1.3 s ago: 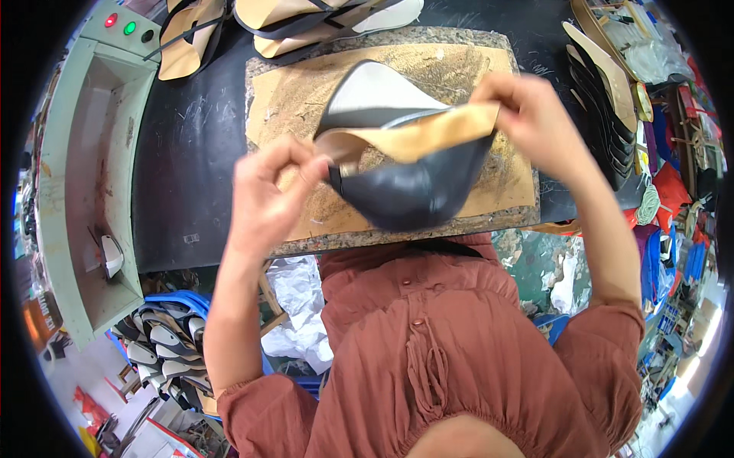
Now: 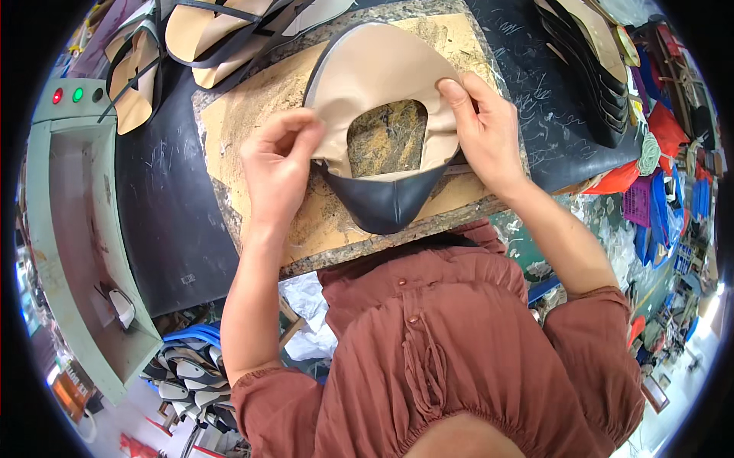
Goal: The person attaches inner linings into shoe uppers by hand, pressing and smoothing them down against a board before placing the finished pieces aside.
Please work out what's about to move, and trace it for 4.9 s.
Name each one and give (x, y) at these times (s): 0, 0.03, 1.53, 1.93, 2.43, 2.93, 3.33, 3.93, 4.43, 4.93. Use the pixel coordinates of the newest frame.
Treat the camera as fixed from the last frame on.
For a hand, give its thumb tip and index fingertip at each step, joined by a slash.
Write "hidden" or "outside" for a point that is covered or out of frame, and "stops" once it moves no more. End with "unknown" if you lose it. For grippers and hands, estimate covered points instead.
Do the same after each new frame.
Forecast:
black shoe upper with beige lining: (383, 126) (383, 125) (413, 144) (412, 141) (403, 133) (393, 127) (386, 134) (386, 123) (376, 138) (384, 138)
left hand: (320, 129)/(317, 109) (323, 132)/(321, 111) (427, 119)/(409, 86) (424, 99)/(408, 65) (412, 70)/(388, 56) (385, 54)/(360, 61) (386, 49)/(369, 54) (349, 110)/(310, 110) (318, 211)/(317, 138) (344, 102)/(328, 118)
right hand: (438, 90)/(441, 89) (435, 91)/(438, 90) (429, 212)/(436, 157) (428, 196)/(435, 132) (437, 168)/(434, 115) (445, 152)/(434, 106) (428, 156)/(399, 86) (391, 102)/(379, 70) (356, 158)/(357, 151) (405, 146)/(388, 102)

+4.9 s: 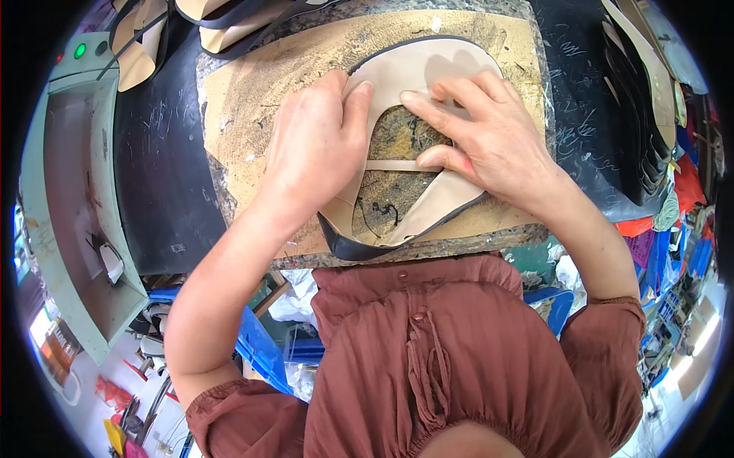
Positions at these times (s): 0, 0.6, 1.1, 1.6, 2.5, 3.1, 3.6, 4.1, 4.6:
black shoe upper with beige lining: (407, 143) (405, 144) (400, 149) (391, 155) (579, 72) hidden hidden hidden hidden
black and white shoe upper with tan lining: (218, 9) (218, 9) (218, 9) (218, 9) (218, 9) (218, 9) (171, 161) (78, 214) (88, 214)
stack of tan-lined shoe uppers: (252, 29) (252, 29) (252, 29) (252, 29) (252, 29) (252, 29) (337, 23) outside (173, 19)
left hand: (369, 92)/(347, 106) (358, 109)/(335, 114) (318, 244)/(346, 225) (330, 247)/(342, 223) (270, 226)/(266, 215) outside (115, 241)/(117, 241) (92, 221)/(83, 216) (103, 263)/(98, 261)
right hand: (429, 156)/(421, 102) (410, 132)/(401, 89) (344, 151)/(373, 100) (477, 65)/(490, 65) (532, 218)/(553, 192) (646, 61)/(651, 60) outside outside unknown

